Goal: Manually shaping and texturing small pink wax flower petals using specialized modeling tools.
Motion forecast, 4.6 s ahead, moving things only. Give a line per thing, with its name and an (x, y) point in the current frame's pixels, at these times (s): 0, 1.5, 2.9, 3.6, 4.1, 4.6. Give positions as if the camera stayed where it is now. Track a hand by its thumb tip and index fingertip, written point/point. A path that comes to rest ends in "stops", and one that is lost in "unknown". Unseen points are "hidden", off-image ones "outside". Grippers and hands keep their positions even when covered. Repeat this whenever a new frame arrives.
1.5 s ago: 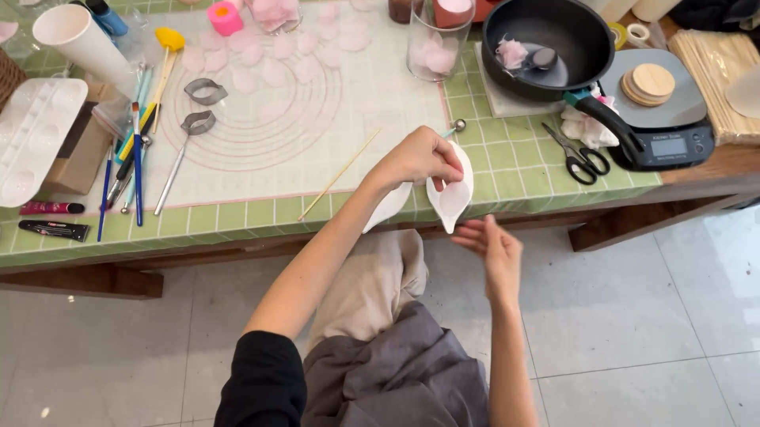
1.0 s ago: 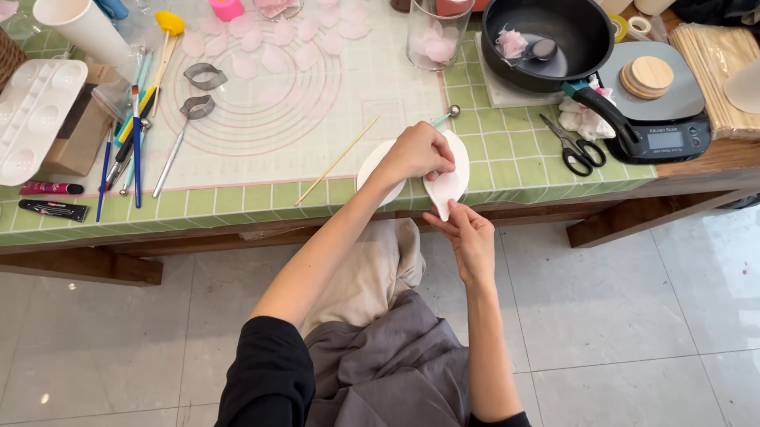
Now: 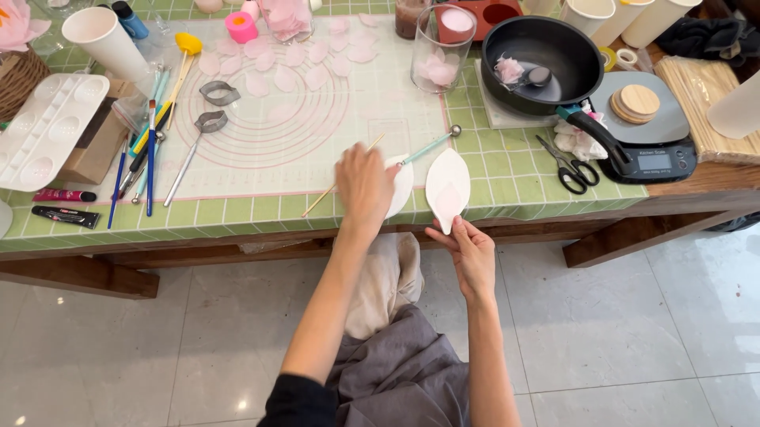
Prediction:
white leaf-shaped silicone veiner half: (398, 185) (448, 150) (469, 176) (462, 178) (439, 169) (442, 140)
left hand: (397, 166)/(388, 157) (430, 160)/(431, 150) (446, 171)/(438, 152) (448, 178)/(441, 166) (428, 157)/(430, 149) (400, 158)/(406, 140)
right hand: (458, 221)/(444, 214) (460, 215)/(450, 210) (464, 215)/(451, 207) (464, 218)/(450, 209) (454, 213)/(445, 214) (469, 185)/(465, 180)

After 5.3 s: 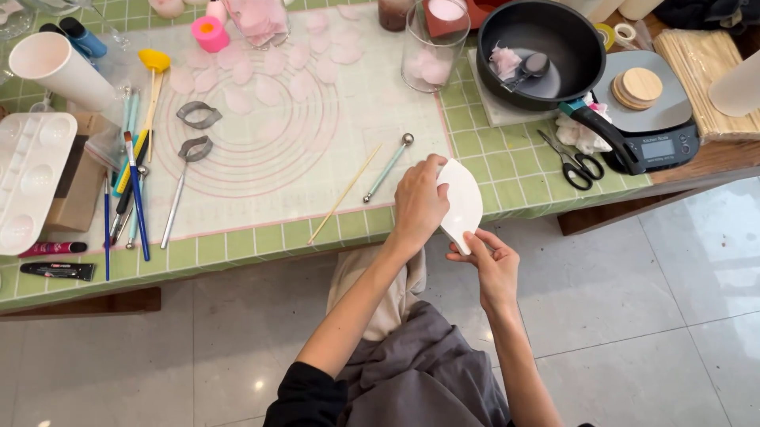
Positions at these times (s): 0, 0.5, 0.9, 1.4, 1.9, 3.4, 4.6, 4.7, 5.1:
white leaf-shaped silicone veiner half: (458, 202) (452, 192) (453, 176) (454, 164) (453, 173) (458, 170) stops
left hand: (443, 185)/(442, 163) (437, 176)/(436, 155) (465, 248)/(462, 217) (450, 172)/(446, 175) (454, 225)/(459, 217) (470, 219)/(468, 188) (465, 182)/(457, 188) (472, 182)/(453, 189) (452, 194)/(459, 181)
right hand: (468, 236)/(461, 229) (462, 218)/(470, 206) (496, 220)/(490, 200) (485, 211)/(472, 183) (477, 223)/(463, 197) (475, 203)/(474, 192) (473, 196)/(475, 187) (473, 196)/(474, 186) (471, 204)/(472, 181)

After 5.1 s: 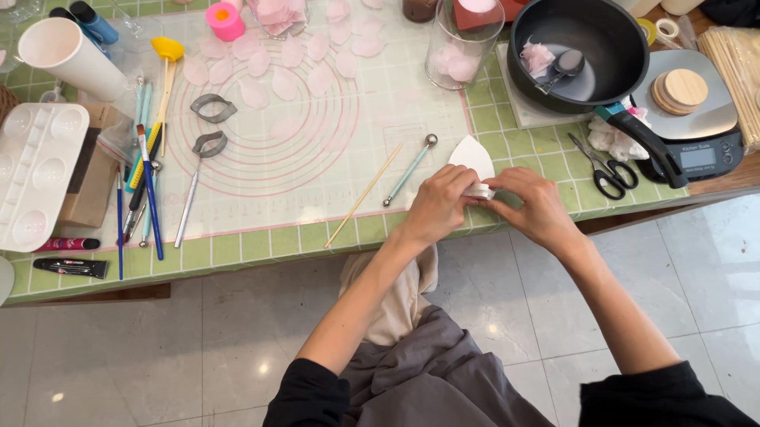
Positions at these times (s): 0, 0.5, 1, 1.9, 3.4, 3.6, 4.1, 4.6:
white leaf-shaped silicone veiner half: (479, 195) (481, 190) (481, 189) (491, 181) (493, 187) (490, 190) hidden hidden
left hand: (467, 195)/(476, 182) (482, 210)/(479, 182) (486, 199)/(474, 170) (493, 200)/(486, 163) (481, 191)/(481, 165) (485, 197)/(480, 165) (477, 190)/(480, 175) (470, 183)/(481, 177)
right hand: (486, 205)/(489, 182) (491, 195)/(491, 181) (484, 206)/(486, 177) (496, 193)/(497, 173) (491, 186)/(488, 170) (489, 189)/(484, 170) (490, 188)/(484, 173) (497, 179)/(497, 171)

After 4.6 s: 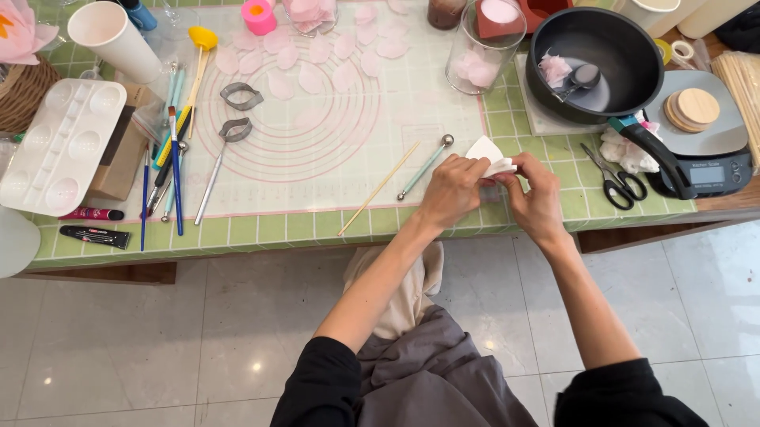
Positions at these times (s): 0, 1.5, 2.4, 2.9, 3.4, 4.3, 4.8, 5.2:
white leaf-shaped silicone veiner half: hidden hidden hidden (496, 205) (497, 199) (499, 187) (510, 192) (517, 186)
white leaf-shaped silicone veiner half: (487, 157) (481, 164) (486, 168) (489, 171) (489, 175) (519, 105) (494, 154) (489, 149)
left hand: (476, 177)/(486, 172) (465, 182)/(475, 179) (488, 224)/(486, 198) (493, 158)/(477, 165) (493, 213)/(489, 207) (511, 85)/(515, 89) (462, 184)/(483, 171) (490, 217)/(488, 196)
right hand: (502, 173)/(502, 166) (497, 207)/(502, 180) (495, 227)/(489, 212) (493, 230)/(487, 216) (499, 227)/(490, 216) (494, 227)/(488, 214) (495, 222)/(491, 213) (495, 219)/(493, 209)

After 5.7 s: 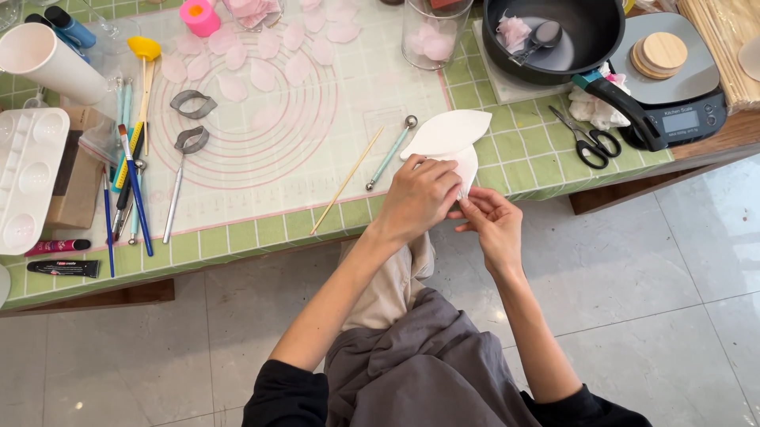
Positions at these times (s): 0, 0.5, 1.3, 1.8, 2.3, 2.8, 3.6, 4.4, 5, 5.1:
white leaf-shaped silicone veiner half: (464, 164) (452, 149) stops
thin pink wax petal: (451, 163) (441, 149) (469, 214) (473, 205) (475, 213) (476, 210) (481, 208) (481, 212) (493, 207) (494, 206)
teal-handled metal ball tool: (391, 153) (391, 153) (399, 140) (439, 216) (438, 210) (434, 205) (434, 205) (432, 213) (440, 230) (440, 229)
left hand: (458, 190)/(455, 183) (431, 151)/(436, 147) (401, 159)/(390, 152) (435, 228)/(427, 227) (439, 222)/(428, 217) (425, 213)/(426, 223) (426, 211)/(419, 220) (430, 223)/(422, 221) (436, 239)/(435, 239) (434, 236)/(437, 237)
right hand: (465, 200)/(464, 191) (515, 191)/(498, 183) (531, 172)/(462, 148) (531, 164)/(463, 145) (532, 171)/(474, 153) (532, 167)/(472, 152) (527, 168)/(473, 157) (528, 172)/(482, 157) (550, 173)/(494, 155) (549, 174)/(493, 155)

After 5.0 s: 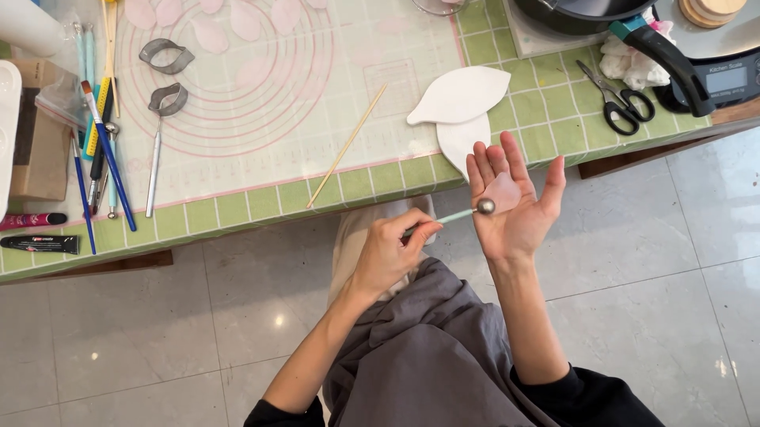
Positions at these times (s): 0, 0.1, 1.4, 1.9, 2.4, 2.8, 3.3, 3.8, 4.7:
thin pink wax petal: (500, 193) (500, 193) (488, 198) (492, 201) (496, 200) (495, 203) (498, 196) (465, 205) (406, 228)
teal-handled metal ball tool: (442, 221) (441, 220) (455, 216) (458, 215) (449, 218) (445, 216) (405, 162) (378, 142) (378, 142)
left hand: (436, 228)/(436, 228) (434, 225)/(437, 226) (455, 226)/(442, 237) (450, 218)/(447, 228) (438, 221)/(438, 223) (446, 218)/(432, 225) (409, 181)/(411, 182) (440, 177)/(435, 155) (376, 229)/(377, 204)
right hand: (565, 159)/(503, 136) (564, 160)/(503, 136) (576, 163)/(475, 132) (570, 164)/(482, 134) (582, 165)/(488, 129) (578, 166)/(486, 132) (568, 158)/(490, 130) (541, 166)/(464, 126) (406, 228)/(390, 238)

